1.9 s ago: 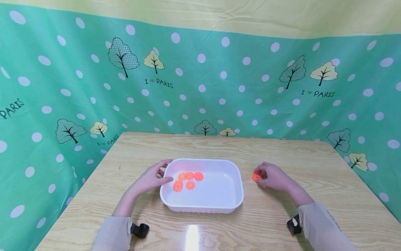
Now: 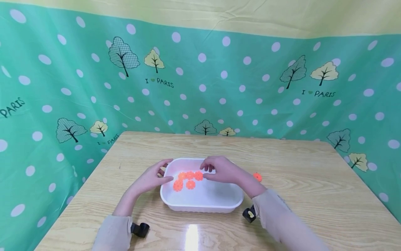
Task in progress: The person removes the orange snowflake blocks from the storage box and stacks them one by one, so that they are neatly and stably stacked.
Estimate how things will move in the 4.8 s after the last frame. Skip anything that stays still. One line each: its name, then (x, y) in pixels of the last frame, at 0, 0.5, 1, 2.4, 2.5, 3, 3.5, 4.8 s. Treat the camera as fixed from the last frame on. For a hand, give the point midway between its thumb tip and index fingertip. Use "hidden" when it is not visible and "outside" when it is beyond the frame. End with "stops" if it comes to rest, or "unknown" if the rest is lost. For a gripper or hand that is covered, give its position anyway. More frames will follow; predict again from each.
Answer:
orange snowflake block: (191, 185) (191, 185) (191, 185) (193, 188) (193, 188) (195, 185) (201, 179) (227, 165)
right hand: (200, 174) (190, 182) (189, 188) (192, 190) (192, 190) (192, 188) (196, 182) (223, 168)

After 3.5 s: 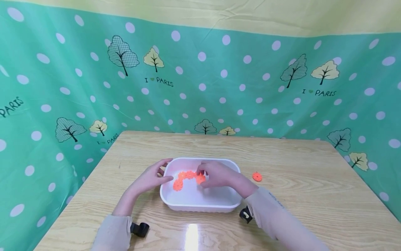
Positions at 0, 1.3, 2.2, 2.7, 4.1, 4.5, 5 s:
orange snowflake block: (200, 179) (227, 165) (248, 164) (255, 169) (258, 177) stops
right hand: (196, 182) (223, 168) (245, 166) (250, 172) (250, 172) (235, 165) (217, 165)

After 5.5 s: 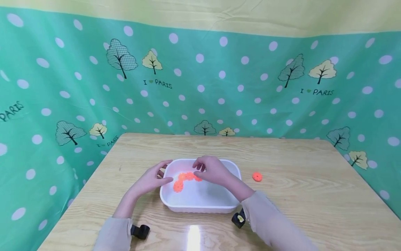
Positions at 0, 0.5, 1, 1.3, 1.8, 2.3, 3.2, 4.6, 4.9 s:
orange snowflake block: (179, 185) (179, 185) (179, 185) (179, 187) (179, 188) (179, 188) (198, 176) (237, 166) (246, 167)
right hand: (191, 173) (179, 184) (176, 189) (175, 191) (176, 192) (178, 189) (193, 179) (233, 169) (242, 170)

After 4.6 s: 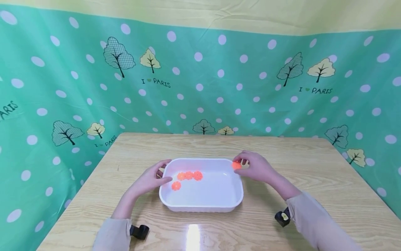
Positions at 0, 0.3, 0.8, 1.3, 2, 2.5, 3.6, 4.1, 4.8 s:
orange snowflake block: (236, 165) (245, 166) (253, 168) (256, 173) stops
right hand: (232, 168) (241, 169) (250, 171) (252, 176) (253, 176) (242, 167) (203, 170) (196, 178) (195, 181)

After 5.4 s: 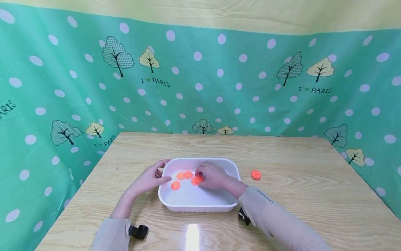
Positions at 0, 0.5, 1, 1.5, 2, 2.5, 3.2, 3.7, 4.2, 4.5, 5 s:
orange snowflake block: (199, 178) (198, 177) (204, 173) (215, 169) (225, 166) (238, 165) (254, 168) (258, 172) (256, 174) stops
right hand: (196, 182) (194, 180) (198, 176) (209, 173) (221, 169) (233, 168) (249, 170) (254, 174) (254, 176) (253, 176) (244, 169)

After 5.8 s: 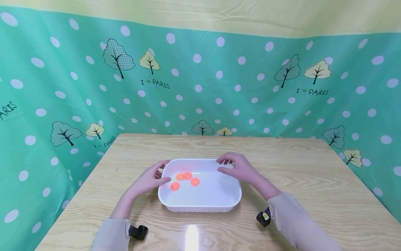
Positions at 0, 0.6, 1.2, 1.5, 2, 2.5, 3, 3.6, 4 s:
orange snowflake block: (195, 182) (195, 182) (195, 182) (195, 182) (195, 182) (195, 183) (185, 186) stops
right hand: (215, 167) (197, 175) (191, 181) (191, 183) (190, 184) (190, 187) (192, 186) (181, 189) (181, 192)

